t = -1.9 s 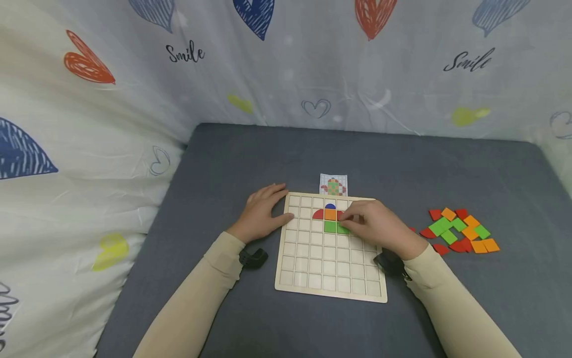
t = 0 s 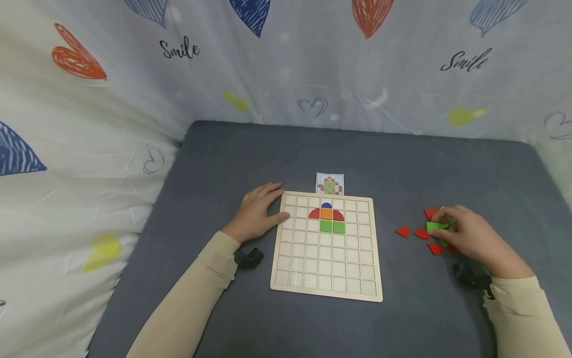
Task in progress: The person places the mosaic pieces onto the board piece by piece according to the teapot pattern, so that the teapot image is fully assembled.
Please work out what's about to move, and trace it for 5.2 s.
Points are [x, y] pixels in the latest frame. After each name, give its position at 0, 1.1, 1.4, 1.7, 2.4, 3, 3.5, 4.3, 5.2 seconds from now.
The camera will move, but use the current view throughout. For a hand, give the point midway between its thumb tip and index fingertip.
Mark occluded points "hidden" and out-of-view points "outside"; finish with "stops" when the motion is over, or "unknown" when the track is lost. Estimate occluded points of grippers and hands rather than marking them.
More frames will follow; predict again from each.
green square tile: [433, 228] [357, 202] [343, 203] [326, 214] [311, 224] stops
right hand: [429, 229] [359, 202] [343, 206] [327, 216] [311, 225] [311, 225] [323, 224] [384, 212] [441, 223]

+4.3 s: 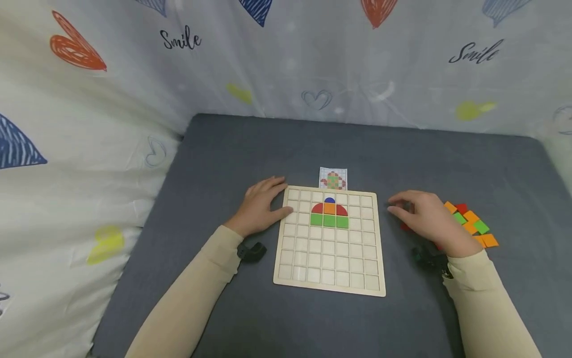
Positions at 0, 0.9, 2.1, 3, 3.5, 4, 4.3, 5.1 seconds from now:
green square tile: hidden [443, 217] [399, 209] [334, 223] [329, 232] stops
right hand: [387, 207] [445, 219] [401, 208] [334, 222] [326, 232] [325, 234] [328, 234] [413, 200]

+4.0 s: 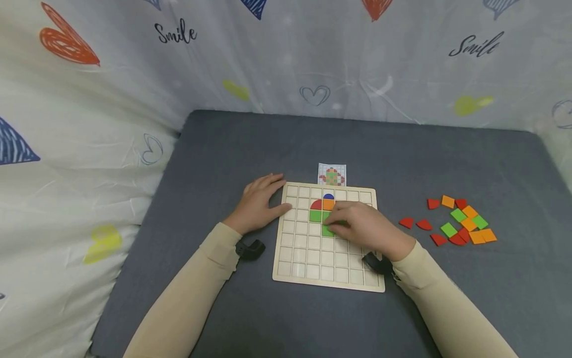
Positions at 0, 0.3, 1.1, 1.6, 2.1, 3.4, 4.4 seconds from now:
orange square tile: [448, 201] [448, 201] [448, 201] [448, 201] [448, 199] [390, 202] [344, 232]
right hand: [324, 230] [327, 230] [412, 196] [449, 201] [449, 200] [388, 203] [343, 233]

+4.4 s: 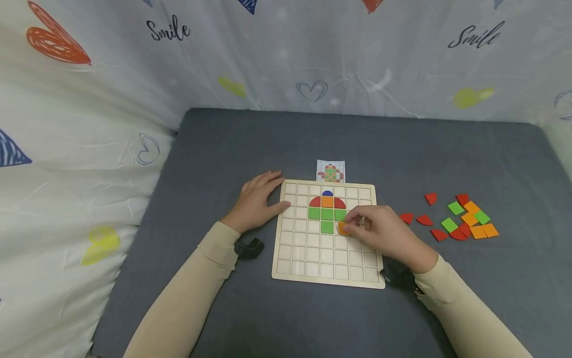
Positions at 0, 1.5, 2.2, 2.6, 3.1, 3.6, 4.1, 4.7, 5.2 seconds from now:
orange square tile: [471, 208] [471, 208] hidden hidden [471, 207] [465, 203] [449, 197] [380, 205] [340, 208]
right hand: [342, 230] [353, 219] [420, 202] [453, 212] [472, 207] [470, 207] [449, 200] [380, 208] [339, 211]

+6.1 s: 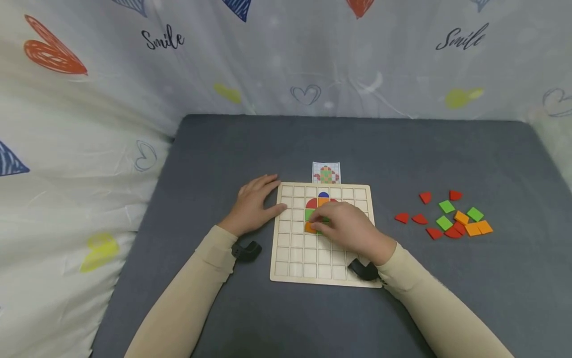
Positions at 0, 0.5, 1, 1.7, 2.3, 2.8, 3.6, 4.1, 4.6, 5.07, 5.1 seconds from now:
orange square tile: [461, 217] [461, 217] [461, 217] [461, 217] hidden hidden [460, 215] [459, 214] [449, 206] [440, 199] [437, 198]
right hand: [309, 226] [309, 228] [308, 230] [338, 216] [398, 213] [449, 213] [451, 215] [447, 214] [452, 210] [439, 197] [435, 197]

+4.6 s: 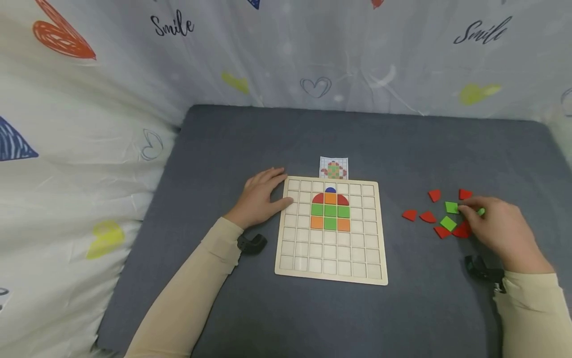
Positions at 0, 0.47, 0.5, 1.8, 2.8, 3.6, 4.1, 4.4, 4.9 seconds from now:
orange square tile: [459, 206] [450, 198] [447, 196] [331, 233] [329, 238] stops
right hand: [462, 210] [448, 196] [445, 196] [327, 234] [324, 240] [340, 229] [401, 206] [436, 206] [454, 207]

